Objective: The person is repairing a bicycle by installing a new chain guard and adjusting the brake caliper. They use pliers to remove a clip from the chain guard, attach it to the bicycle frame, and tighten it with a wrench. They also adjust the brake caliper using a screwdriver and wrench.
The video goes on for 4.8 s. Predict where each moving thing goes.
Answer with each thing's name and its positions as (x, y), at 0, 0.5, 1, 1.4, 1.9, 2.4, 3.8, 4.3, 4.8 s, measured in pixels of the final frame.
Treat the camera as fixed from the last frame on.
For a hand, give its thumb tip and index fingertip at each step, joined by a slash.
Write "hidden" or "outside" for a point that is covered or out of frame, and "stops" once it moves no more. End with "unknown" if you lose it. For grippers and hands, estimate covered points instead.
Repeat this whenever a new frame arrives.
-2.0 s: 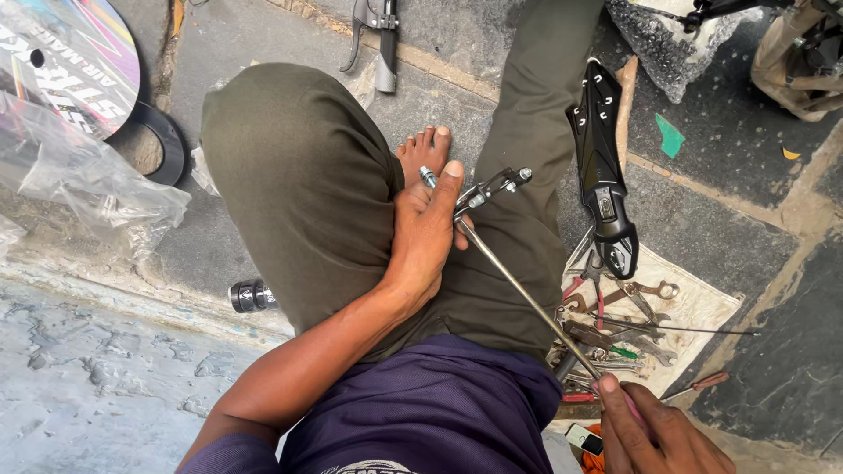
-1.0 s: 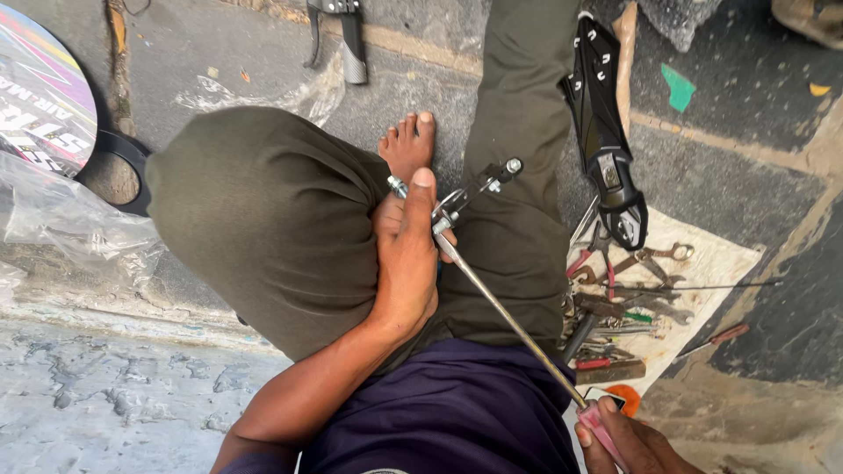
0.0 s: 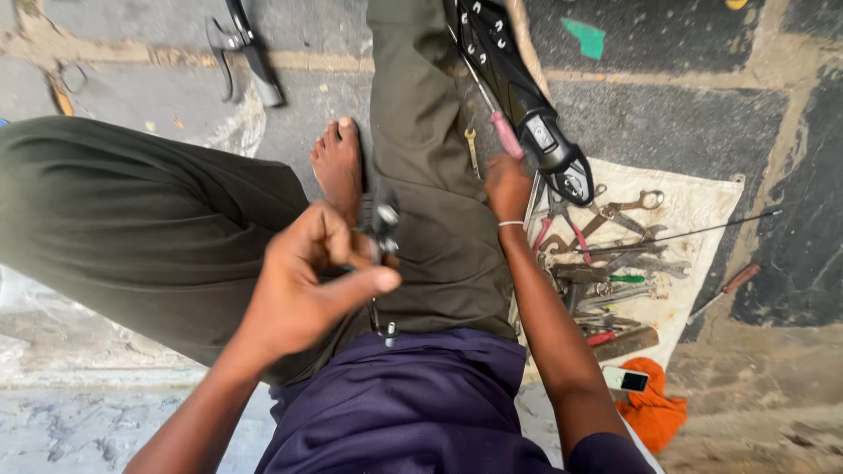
black bicycle brake caliper: (381, 250) (370, 244) (390, 268) (374, 312) (384, 320) (385, 308) (389, 316) stops
small open-ended steel wrench: (473, 151) (520, 131) (428, 265) (436, 296) (466, 308) (416, 319) (464, 260) (432, 329) (419, 426)
left hand: (384, 273)/(352, 237) (367, 231)/(385, 174) (379, 249)/(409, 196) (416, 327)/(394, 258) (386, 298)/(424, 262) (352, 269)/(420, 277) (383, 279)/(414, 287) (380, 291)/(415, 283) (376, 283)/(412, 278)
right hand: (485, 152)/(494, 140) (508, 138)/(502, 116) (432, 275)/(429, 271) (437, 312)/(437, 320) (461, 327)/(458, 317) (422, 316)/(394, 296) (467, 285)/(458, 267) (439, 324)/(431, 331) (433, 370)/(420, 358)

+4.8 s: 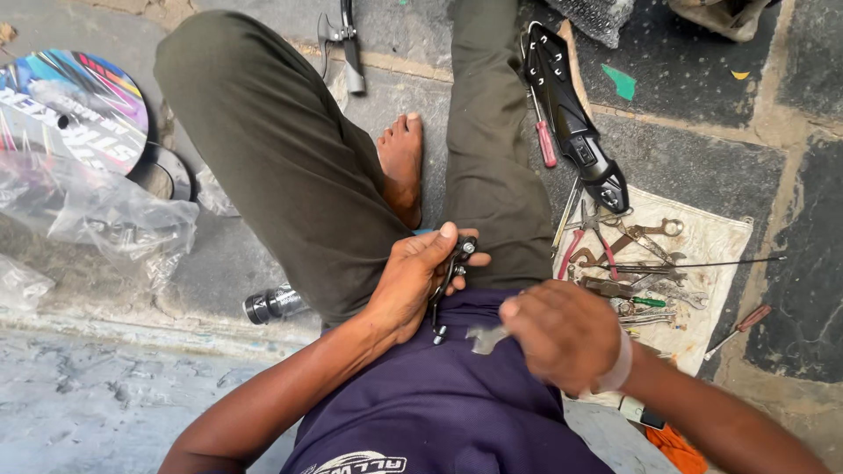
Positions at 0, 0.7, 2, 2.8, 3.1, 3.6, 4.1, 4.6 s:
black bicycle brake caliper: (453, 269) (446, 277) (454, 284) (451, 276) (455, 278) (451, 278) (452, 277) (462, 192)
small open-ended steel wrench: (498, 334) (465, 258) (498, 266) (492, 255) (510, 260) (491, 257) (498, 246) (501, 175)
left hand: (450, 225)/(476, 235) (445, 228)/(475, 244) (461, 239)/(486, 253) (458, 235)/(481, 254) (459, 234)/(484, 252) (453, 239)/(476, 253) (455, 237)/(479, 256) (458, 141)/(485, 154)
right hand: (510, 290)/(502, 273) (474, 268)/(478, 253) (506, 264)/(502, 256) (497, 257)/(501, 254) (515, 263)/(513, 258) (491, 258)/(501, 257) (499, 261)/(512, 246) (494, 180)/(508, 181)

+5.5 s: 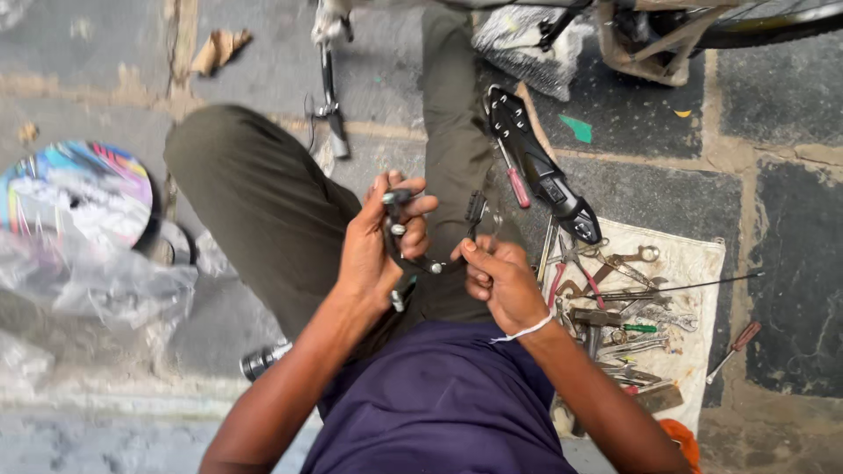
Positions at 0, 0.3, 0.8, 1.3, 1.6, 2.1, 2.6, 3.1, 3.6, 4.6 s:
black bicycle brake caliper: (419, 261) (429, 295) (450, 287) (454, 307) (439, 306) (454, 293) stops
small open-ended steel wrench: (481, 250) (467, 279) (482, 286) (484, 293) (463, 292) (469, 274) (469, 268) (469, 270) (466, 278) (478, 274)
left hand: (373, 180)/(405, 181) (385, 252)/(388, 233) (435, 245)/(451, 280) (449, 266)/(465, 296) (432, 266)/(451, 297) (449, 241)/(468, 269) (441, 270)/(457, 249) (443, 264)/(459, 257) (439, 252)/(456, 259) (436, 250)/(463, 262)
right hand: (476, 239)/(465, 253) (453, 282)/(451, 297) (488, 292)/(484, 291) (480, 303)/(478, 305) (474, 304)/(479, 297) (459, 277)/(472, 263) (463, 274)/(458, 258) (470, 270)/(463, 260) (467, 276)/(459, 261) (463, 276)/(465, 266)

